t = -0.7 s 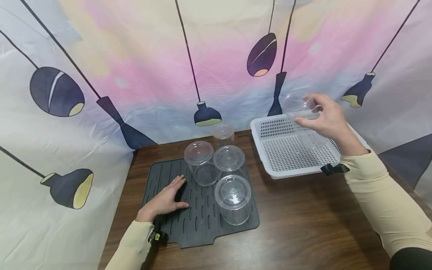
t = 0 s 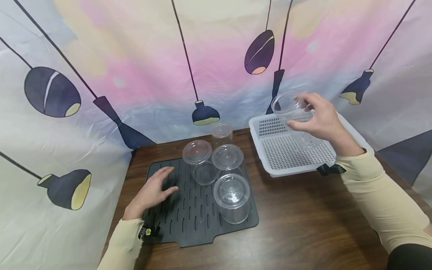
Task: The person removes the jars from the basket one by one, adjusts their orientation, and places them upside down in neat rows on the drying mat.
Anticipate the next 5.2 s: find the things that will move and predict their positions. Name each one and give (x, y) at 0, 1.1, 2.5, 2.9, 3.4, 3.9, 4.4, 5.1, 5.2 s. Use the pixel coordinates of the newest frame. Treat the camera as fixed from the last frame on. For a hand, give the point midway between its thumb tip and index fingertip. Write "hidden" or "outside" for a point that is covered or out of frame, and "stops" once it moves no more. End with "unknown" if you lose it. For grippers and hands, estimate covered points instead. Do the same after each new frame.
tall clear plastic jar: (298, 122) (286, 127) (275, 131) (272, 132) (268, 133) (264, 135) (259, 138) (256, 138) (255, 137)
left hand: (170, 178) (167, 158) (207, 146) (215, 143) (220, 142) (224, 141) stops
right hand: (287, 111) (274, 120) (262, 128) (258, 131) (252, 134) (246, 137) (240, 144) (243, 141) (249, 132)

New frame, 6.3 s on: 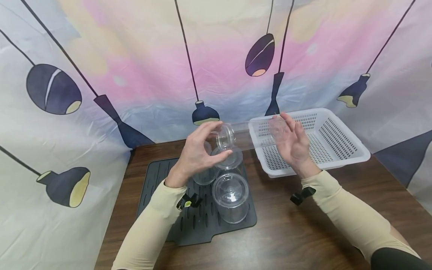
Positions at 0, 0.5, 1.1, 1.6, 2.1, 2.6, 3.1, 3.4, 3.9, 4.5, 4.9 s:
tall clear plastic jar: (252, 135) (251, 134) (250, 132) (248, 133) (244, 136) (237, 141) (231, 145) (228, 146) (222, 150) (215, 157) (211, 160)
left hand: (222, 138) (221, 137) (219, 137) (209, 141) (187, 150) (176, 166) (174, 175) (175, 182) (176, 188) (178, 191) (178, 191)
right hand: (283, 116) (275, 121) (273, 120) (270, 119) (265, 120) (259, 121) (251, 123) (246, 124) (236, 128) (222, 138) (211, 146)

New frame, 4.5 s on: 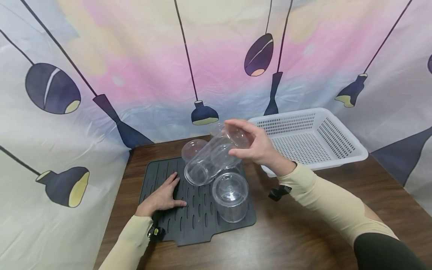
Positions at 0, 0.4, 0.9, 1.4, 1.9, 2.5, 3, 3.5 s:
tall clear plastic jar: (215, 156) (211, 159) (208, 165) (205, 169) (203, 177) (203, 182) stops
right hand: (222, 138) (211, 145) (203, 152) (195, 157) (188, 166) (187, 174) stops

